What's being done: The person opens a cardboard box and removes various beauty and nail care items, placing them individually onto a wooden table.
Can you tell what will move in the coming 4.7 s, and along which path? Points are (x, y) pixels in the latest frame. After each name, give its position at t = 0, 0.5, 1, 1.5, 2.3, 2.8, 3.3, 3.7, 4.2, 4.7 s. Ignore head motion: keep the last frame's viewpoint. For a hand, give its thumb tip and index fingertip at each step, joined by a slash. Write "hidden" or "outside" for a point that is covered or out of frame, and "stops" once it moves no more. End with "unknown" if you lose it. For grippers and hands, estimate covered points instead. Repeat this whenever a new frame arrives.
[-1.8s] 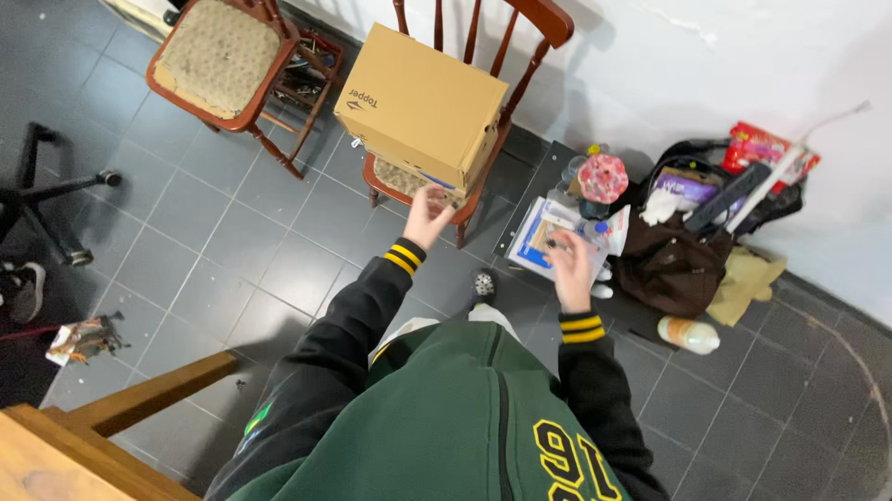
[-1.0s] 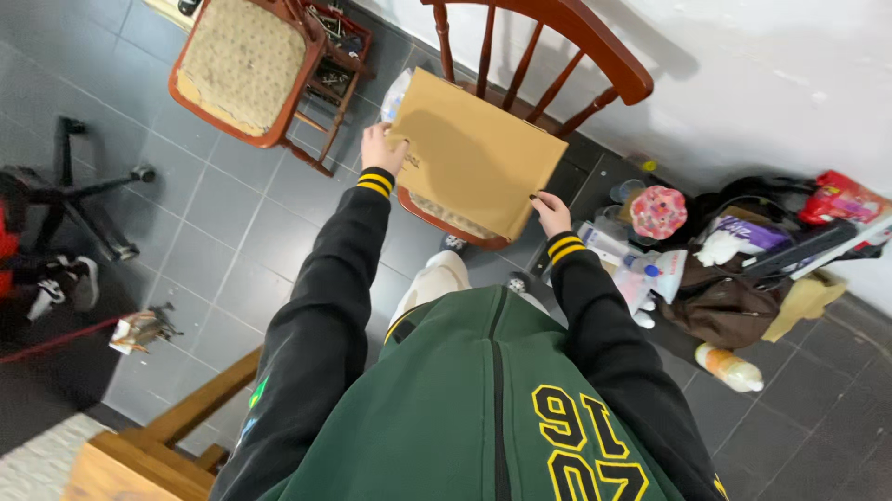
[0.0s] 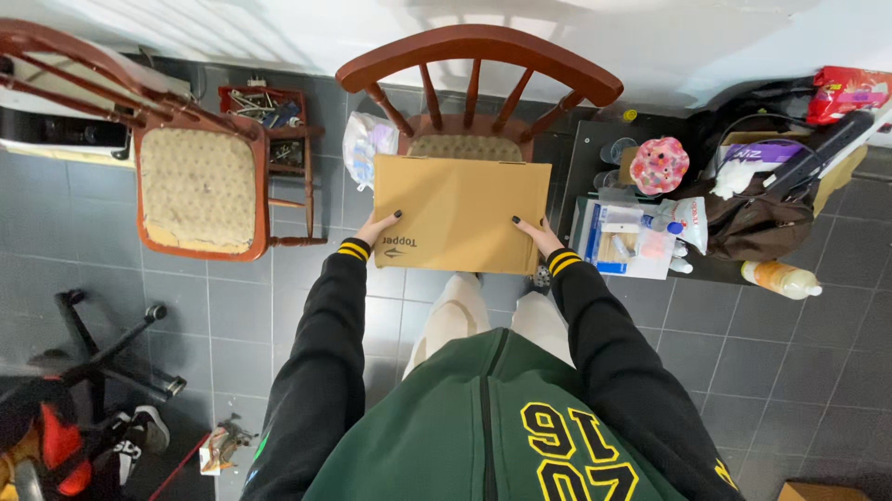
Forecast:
cardboard Topper shoebox: (460, 214) (460, 213) (486, 223) (624, 352) outside outside outside outside outside outside
left hand: (413, 212)/(392, 200) (406, 205)/(389, 197) (421, 211)/(405, 191) (565, 290)/(564, 256) outside outside outside outside outside outside
right hand: (505, 216)/(536, 212) (512, 209)/(537, 209) (556, 231)/(574, 221) (691, 414)/(678, 394) outside outside outside outside outside outside

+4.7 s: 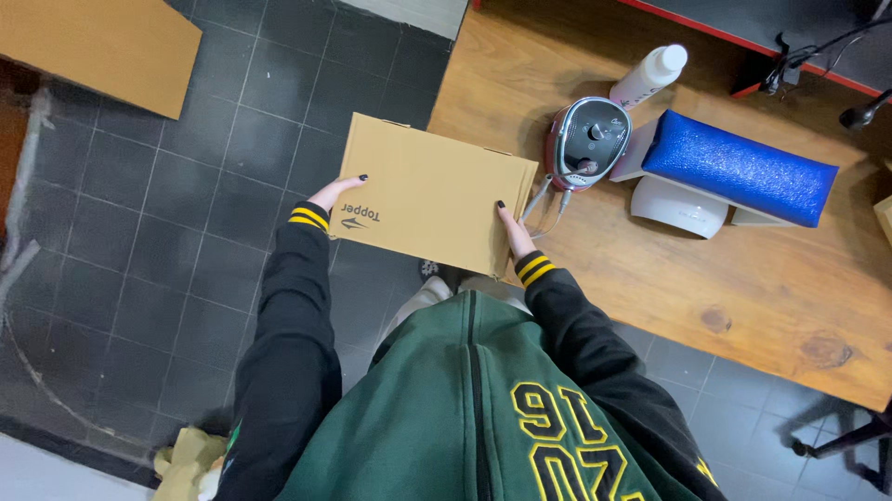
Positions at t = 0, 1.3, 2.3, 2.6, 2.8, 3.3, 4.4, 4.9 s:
cardboard Topper shoebox: (433, 195) (435, 173) (477, 176) (470, 186) (461, 183) (467, 169) stops
large white wipes pack with pink label: hidden hidden hidden (463, 211) (463, 211) (463, 211) (453, 199) (473, 189)
left hand: (372, 181)/(362, 178) (398, 170)/(372, 155) (492, 219)/(474, 160) (450, 276)/(437, 202) (387, 249)/(378, 197) (292, 227)/(278, 200) (428, 209)/(433, 180) (450, 206)/(437, 157)
right hand: (494, 197)/(510, 207) (488, 189)/(515, 180) (476, 241)/(490, 193) (423, 250)/(422, 199) (421, 245)/(420, 200) (499, 223)/(498, 204) (482, 205)/(484, 183) (500, 199)/(511, 173)

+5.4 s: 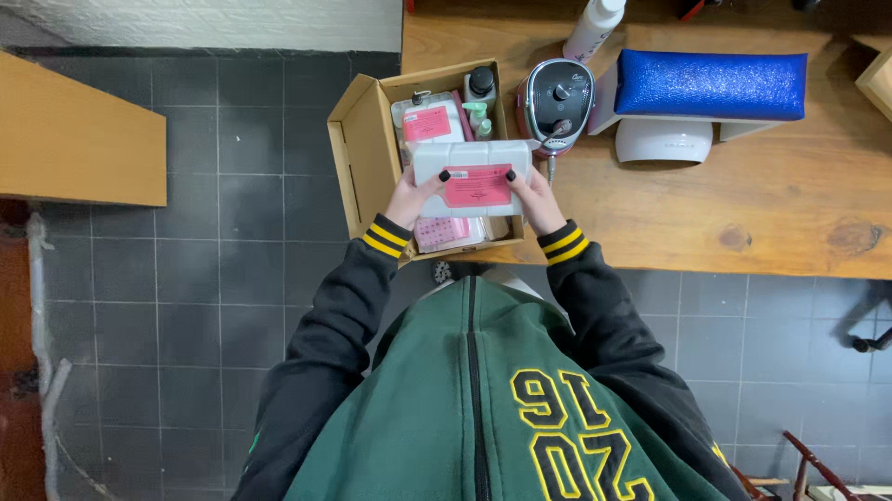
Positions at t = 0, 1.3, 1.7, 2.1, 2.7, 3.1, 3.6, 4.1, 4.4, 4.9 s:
large white wipes pack with pink label: (471, 178) (611, 145) (595, 116) (454, 8) (456, 26) (457, 29) stops
left hand: (455, 175)/(442, 160) (568, 188)/(553, 159) (548, 125)/(537, 114) outside/(418, 16) (434, 6)/(424, 22) (444, 59)/(459, 30) (448, 41)/(459, 22) (489, 138)/(493, 129) (493, 152)/(494, 138) (500, 134)/(493, 119)
right hand: (503, 170)/(497, 161) (619, 162)/(631, 130) (623, 159)/(630, 121) (644, 136)/(644, 125) (661, 124)/(666, 114) (638, 106)/(640, 97) (633, 98)/(633, 83) (522, 79)/(507, 60) (499, 94)/(477, 80) (504, 91)/(488, 66)

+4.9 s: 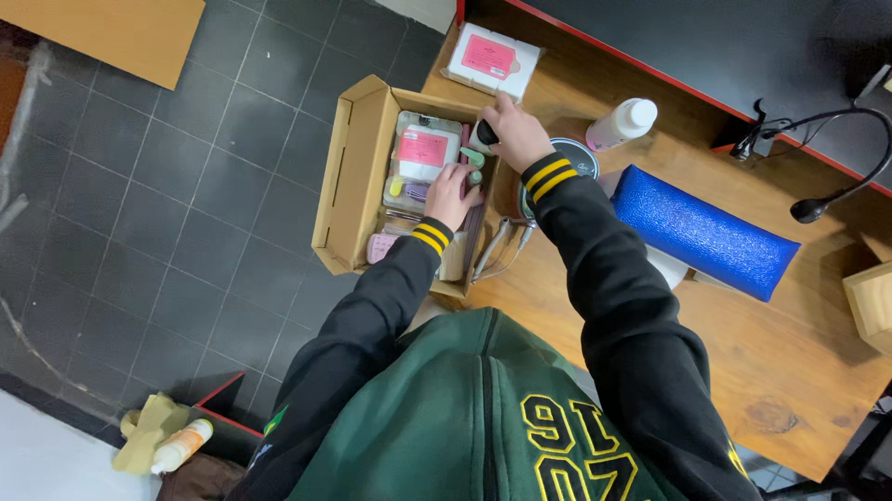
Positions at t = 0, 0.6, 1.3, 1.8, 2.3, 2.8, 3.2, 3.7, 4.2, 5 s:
square clear bottle with black cap: (485, 134) (535, 144) (570, 226) (598, 263) (680, 329) (716, 325) (698, 309) stops
small bottle with mint green pump nozzle: (472, 157) (472, 157) (469, 159) (468, 167) (513, 229) (597, 310) (620, 333) (643, 331) (676, 344) (695, 338)
small clear spray bottle with mint green top: (472, 178) (460, 178) (456, 163) (437, 163) (447, 219) (546, 300) (578, 324) (607, 322) (644, 331) (646, 320)
left hand: (477, 186)/(475, 169) (460, 180)/(460, 171) (472, 170)/(474, 146) (459, 169)/(456, 154) (493, 233)/(496, 224) (586, 318)/(603, 313) (616, 342)/(627, 337) (644, 344)/(655, 337) (682, 359)/(699, 338) (667, 342)/(683, 334)
right hand: (496, 148)/(487, 118) (551, 167)/(552, 125) (582, 256)/(608, 228) (615, 295)/(649, 274) (701, 362)/(744, 351) (740, 350)/(770, 332) (721, 333)/(744, 313) (732, 349)/(757, 332) (680, 359)/(696, 343) (698, 352)/(724, 336)

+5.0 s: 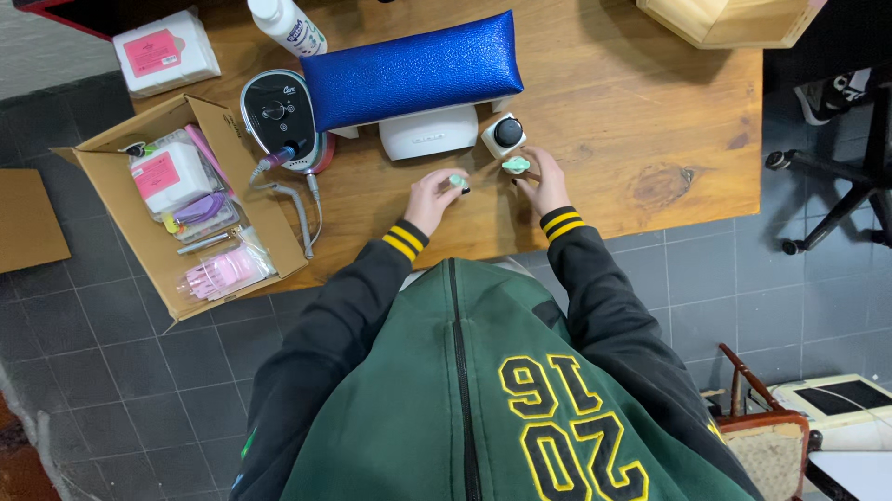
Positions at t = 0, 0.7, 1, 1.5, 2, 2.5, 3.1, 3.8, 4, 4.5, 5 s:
small white wipes pack with pink label: (166, 178) (166, 178) (166, 178) (166, 178) (166, 178) (164, 170) (95, 202) (118, 257) (111, 235) (130, 45) (133, 44)
small clear spray bottle with mint green top: (456, 182) (494, 168) (492, 167) (500, 165) stops
left hand: (464, 191)/(467, 174) (503, 177)/(501, 160) (491, 179)/(487, 153) (359, 237)/(349, 242) (212, 293)/(205, 296) (179, 255)/(160, 250) (102, 226)/(82, 217) (136, 263)/(131, 235) (107, 248)/(92, 222) (125, 268)/(114, 253) (112, 266)/(107, 251)
right hand: (516, 178)/(522, 147) (525, 216)/(527, 196) (515, 214)/(512, 198) (400, 229)/(393, 224) (188, 235)/(171, 216) (177, 187)/(201, 155) (120, 223)/(151, 211) (128, 257)/(91, 219) (117, 235)/(109, 204) (140, 55)/(159, 39) (136, 43)/(175, 37)

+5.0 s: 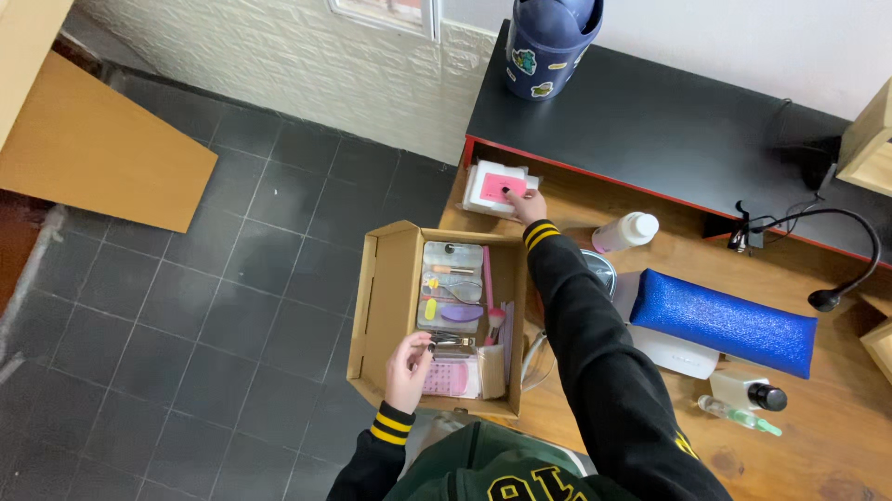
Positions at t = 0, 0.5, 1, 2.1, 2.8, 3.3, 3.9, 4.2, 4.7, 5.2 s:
purple nail brush: (461, 312) (461, 312) (461, 312) (454, 320) (539, 399) (604, 400) (618, 352) (616, 348) (612, 345) (609, 347)
left hand: (428, 352)/(430, 337) (424, 355)/(423, 343) (414, 365)/(412, 351) (430, 382)/(422, 364) (532, 404)/(532, 375) (596, 406)/(597, 380) (617, 369)/(599, 336) (623, 371)/(602, 335) (611, 363)/(603, 330) (604, 373)/(591, 341)
right hand: (504, 189)/(519, 192) (508, 198)/(530, 189) (480, 299)/(478, 288) (464, 333)/(464, 314) (539, 422)/(546, 394) (604, 423)/(615, 402) (615, 364)/(626, 353) (607, 362)/(620, 349) (594, 369)/(614, 344) (601, 374)/(615, 357)

